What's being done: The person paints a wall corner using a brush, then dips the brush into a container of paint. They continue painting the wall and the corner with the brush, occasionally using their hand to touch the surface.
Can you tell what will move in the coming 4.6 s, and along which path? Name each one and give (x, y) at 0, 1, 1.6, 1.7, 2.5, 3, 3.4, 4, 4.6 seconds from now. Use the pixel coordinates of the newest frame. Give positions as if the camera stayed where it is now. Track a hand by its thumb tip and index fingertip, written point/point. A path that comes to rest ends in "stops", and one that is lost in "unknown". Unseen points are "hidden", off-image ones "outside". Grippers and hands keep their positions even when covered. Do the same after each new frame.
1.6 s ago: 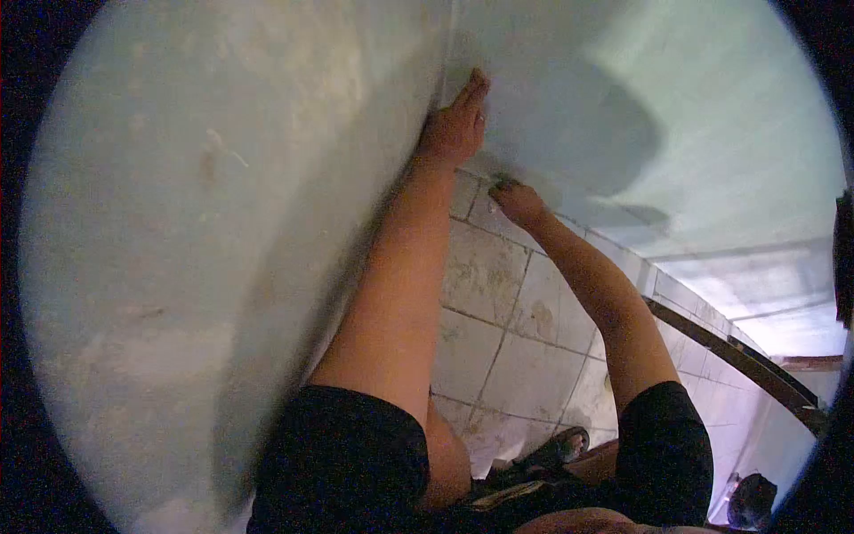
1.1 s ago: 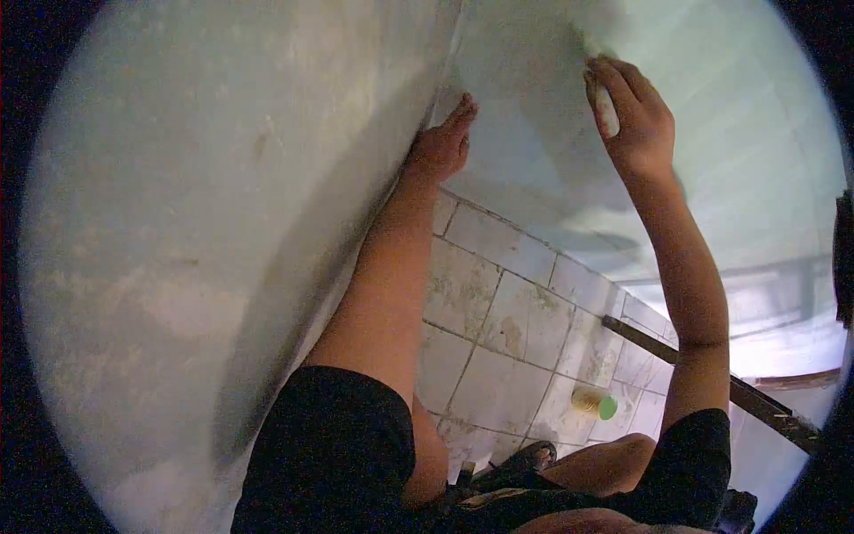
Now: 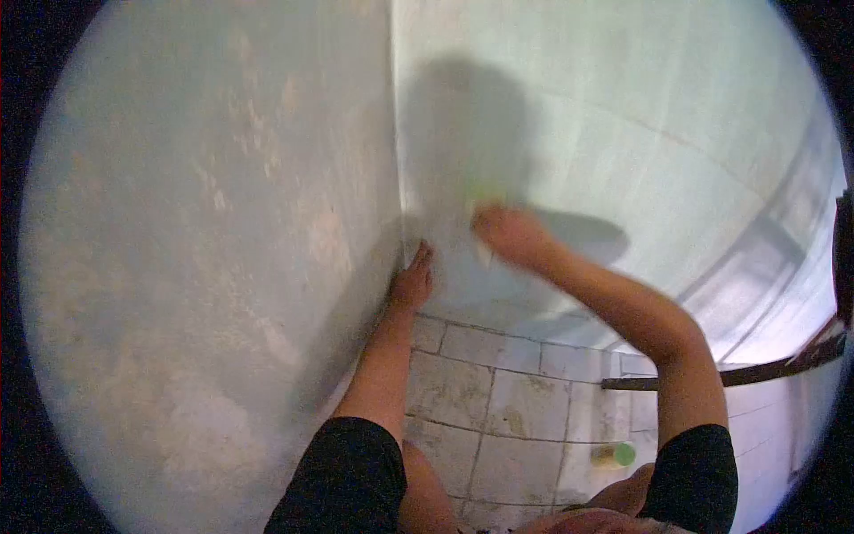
paint brush with pale handle: (482, 219) (565, 353) (549, 366) (547, 365) (486, 336) (463, 338) (469, 291) (473, 299) (552, 150)
left hand: (426, 273)/(428, 247) (527, 422)/(516, 411) (586, 355)/(575, 342) (579, 350)/(568, 340) (478, 351)/(472, 346) (428, 307)/(427, 303) (417, 297)/(415, 294) (432, 304)/(430, 302) (439, 301)/(439, 297)
right hand: (491, 235)/(483, 227) (561, 352)/(560, 351) (546, 368)/(539, 356) (546, 368)/(542, 358) (487, 356)/(488, 355) (448, 351)/(450, 352) (464, 299)/(463, 299) (467, 302)/(462, 310) (549, 177)/(534, 169)

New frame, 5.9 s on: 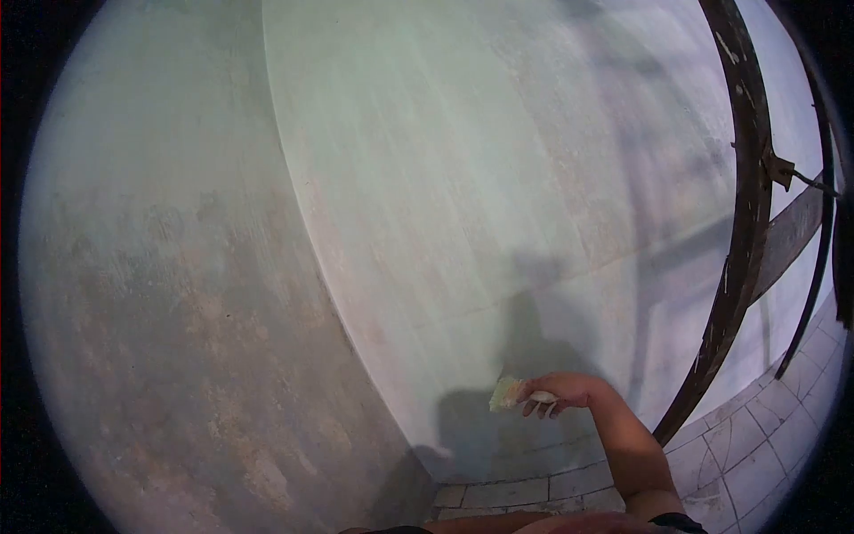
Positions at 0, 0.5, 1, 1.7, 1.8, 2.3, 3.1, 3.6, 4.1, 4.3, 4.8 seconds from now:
paint brush with pale handle: (520, 394) (503, 422) (494, 437) (572, 458) (590, 461) (660, 497) (647, 506) (640, 519) stops
left hand: (560, 491)/(562, 487) outside (589, 530)/(592, 526) outside/(589, 533) outside outside/(614, 514) outside/(637, 510) stops
right hand: (527, 385)/(521, 402) (498, 425)/(498, 425) (493, 435)/(497, 435) (571, 452)/(574, 455) (595, 457)/(594, 455) (671, 489)/(668, 491) (641, 509)/(645, 509) (640, 523)/(641, 516) stops

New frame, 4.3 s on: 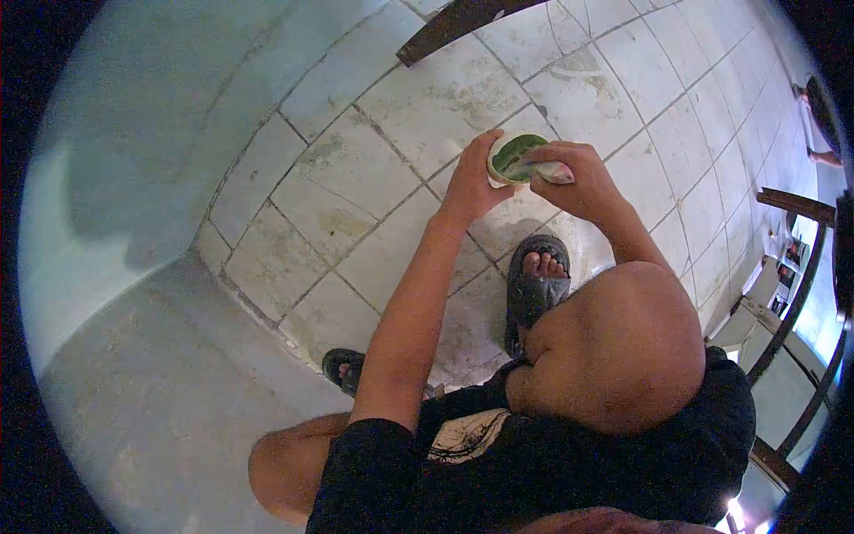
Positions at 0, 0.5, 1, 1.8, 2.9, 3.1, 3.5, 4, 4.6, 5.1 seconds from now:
paint brush with pale handle: (536, 170) (535, 169) (536, 172) (544, 172) (575, 154) (575, 155) (572, 159) (539, 166) (562, 168) (571, 147)
left hand: (516, 186)/(499, 132) (517, 188)/(500, 134) (519, 189)/(501, 133) (519, 188)/(501, 131) (510, 185)/(504, 127) (510, 187)/(506, 128) (508, 187)/(502, 128) (512, 185)/(504, 128) (509, 187)/(502, 125) (369, 219)/(390, 169)
right hand: (539, 180)/(533, 158) (539, 183)/(530, 160) (542, 186)/(538, 164) (548, 192)/(548, 170) (608, 150)/(589, 150) (609, 154)/(591, 151) (603, 161)/(591, 152) (552, 186)/(552, 169) (582, 184)/(576, 171) (608, 149)/(592, 149)

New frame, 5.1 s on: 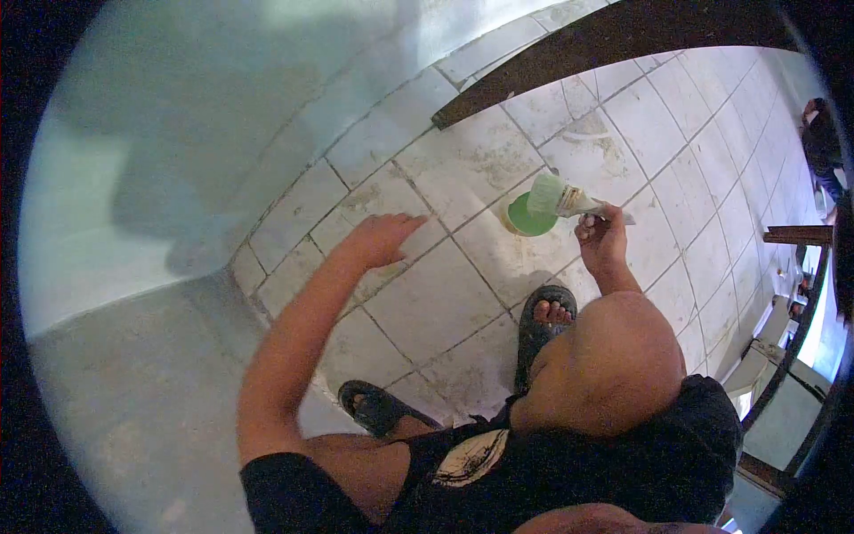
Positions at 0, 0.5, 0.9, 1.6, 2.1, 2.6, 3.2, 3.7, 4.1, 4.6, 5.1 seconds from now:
paint brush with pale handle: (575, 202) (567, 180) (471, 193) (204, 237) hidden hidden hidden hidden hidden hidden hidden
left hand: (400, 259)/(421, 218) (290, 317)/(287, 288) (248, 319)/(239, 300) (210, 330)/(207, 314) unknown
right hand: (606, 202)/(593, 203) (583, 162)/(560, 160) (511, 165)/(483, 177) (176, 179)/(187, 215) unknown

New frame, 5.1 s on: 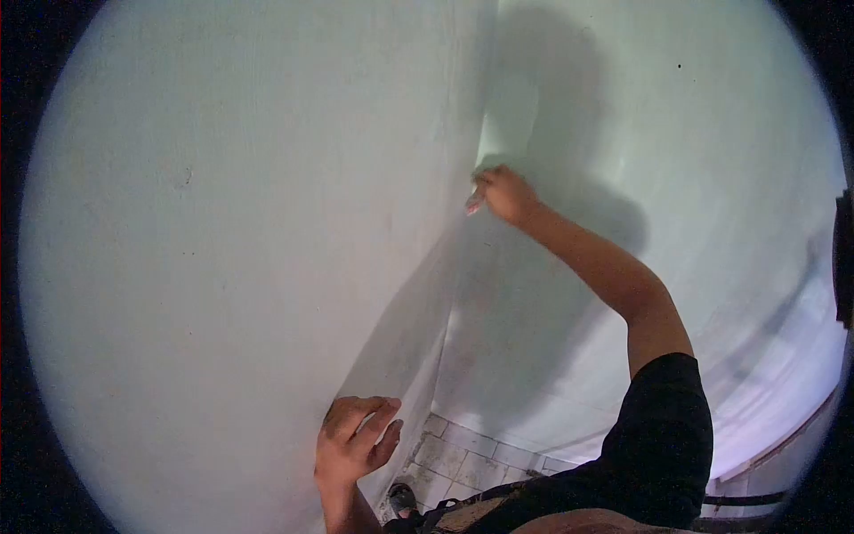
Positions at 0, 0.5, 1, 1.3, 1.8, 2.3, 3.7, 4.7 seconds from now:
paint brush with pale handle: (480, 188) (526, 58) (514, 136) (512, 147) (493, 177) (486, 256) (487, 191) (478, 301)
left hand: (393, 422)/(395, 407) (398, 420)/(398, 405) (399, 430)/(399, 414) (403, 431)/(406, 417) (403, 425)/(408, 411) (400, 434)/(403, 422) (414, 428)/(408, 428) (426, 430)/(424, 421)
right hand: (486, 192)/(484, 181) (524, 58)/(535, 48) (505, 145)/(518, 142) (515, 152)/(508, 134) (492, 182)/(500, 176) (488, 261)/(486, 251) (491, 194)/(488, 182) (480, 308)/(477, 299)

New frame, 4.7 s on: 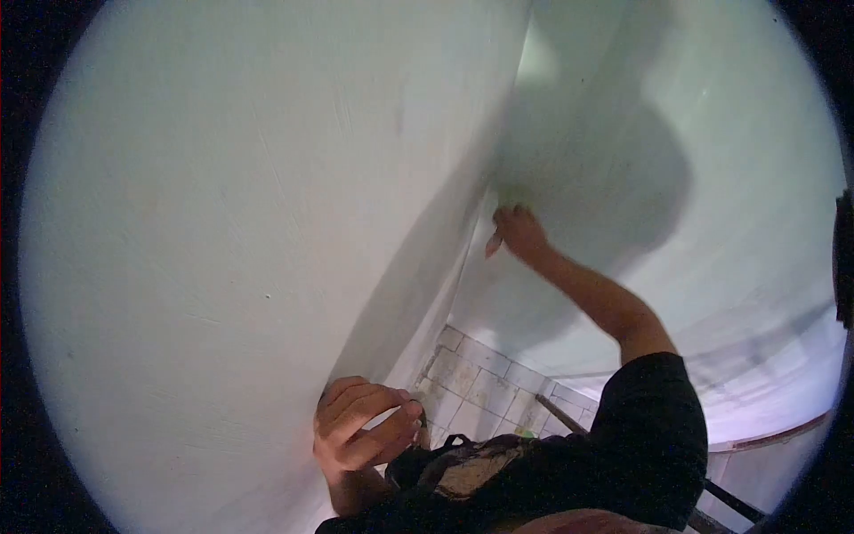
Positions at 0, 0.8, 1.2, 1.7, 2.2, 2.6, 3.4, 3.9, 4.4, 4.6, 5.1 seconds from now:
paint brush with pale handle: (502, 220) (503, 220) (627, 1) (511, 175) (522, 78) (507, 136) (514, 230) (562, 40) (469, 332) (467, 382) (469, 411)
left hand: (420, 415)/(415, 411) (399, 405)/(400, 399) (401, 424)/(401, 423) (393, 417)/(393, 415) (403, 426)/(397, 419) (400, 422)/(398, 416) (430, 438)/(436, 441) (421, 451)/(420, 441) (405, 435)/(402, 421) (437, 427)/(434, 402) (462, 416)/(467, 407)
right hand: (503, 229)/(501, 218) (501, 226)/(503, 219) (627, 6)/outside (521, 174)/(514, 158) (526, 84)/(526, 66) (512, 141)/(514, 136) (523, 231)/(520, 222) (576, 21)/(569, 6) (466, 330)/(468, 323) (467, 392)/(471, 381) (462, 417)/(466, 409)

